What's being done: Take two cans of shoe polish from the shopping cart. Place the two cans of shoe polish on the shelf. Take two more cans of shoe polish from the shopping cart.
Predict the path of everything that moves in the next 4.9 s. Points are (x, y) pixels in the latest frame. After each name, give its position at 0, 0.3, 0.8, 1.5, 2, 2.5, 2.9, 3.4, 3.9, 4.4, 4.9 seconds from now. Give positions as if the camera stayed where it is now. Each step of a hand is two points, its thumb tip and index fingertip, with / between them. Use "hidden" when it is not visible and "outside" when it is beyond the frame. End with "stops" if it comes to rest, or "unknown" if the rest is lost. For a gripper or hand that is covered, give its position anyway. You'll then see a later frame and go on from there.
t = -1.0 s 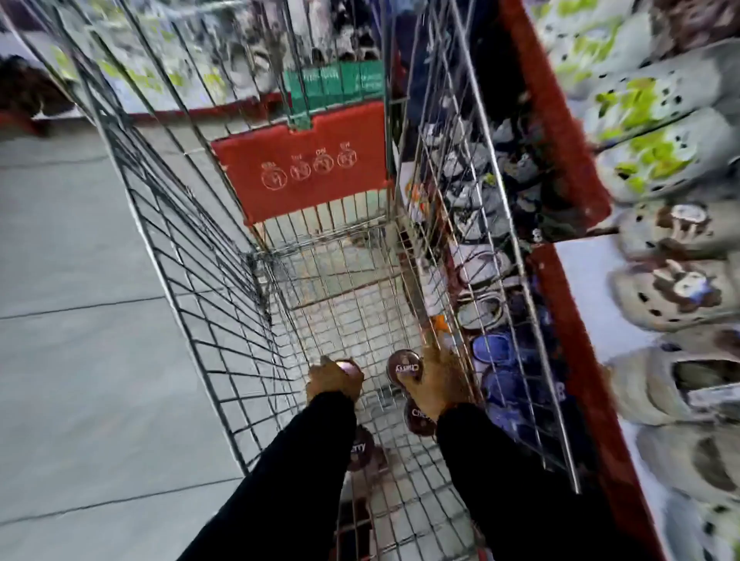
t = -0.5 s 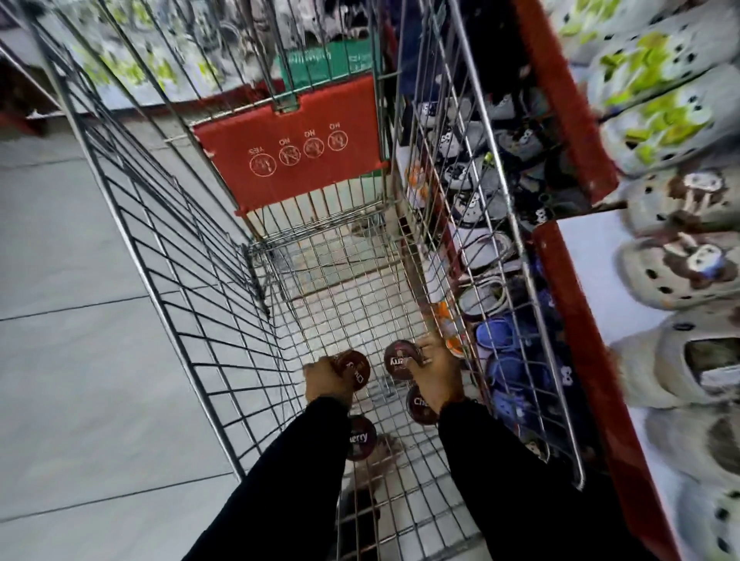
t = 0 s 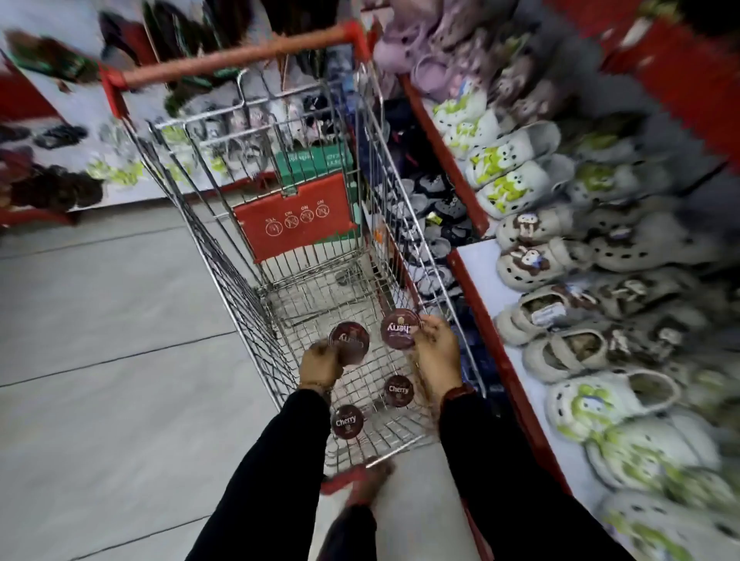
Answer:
round maroon Cherry shoe polish tin: (349, 342) (407, 346) outside hidden outside hidden hidden hidden hidden hidden hidden
round maroon Cherry shoe polish tin: (400, 329) (481, 328) hidden hidden hidden hidden hidden hidden hidden hidden hidden
round maroon Cherry shoe polish tin: (347, 421) (347, 421) (347, 421) (347, 421) (347, 421) (347, 421) (347, 421) (347, 421) (354, 419) (354, 424) (342, 376)
round maroon Cherry shoe polish tin: (398, 391) (398, 391) (398, 391) (398, 391) (398, 391) (398, 391) (398, 391) (398, 391) (396, 390) (398, 397) (392, 362)
left hand: (341, 350)/(340, 351) (391, 349)/(398, 355) outside unknown
right hand: (417, 334)/(418, 319) (519, 346)/(522, 324) unknown

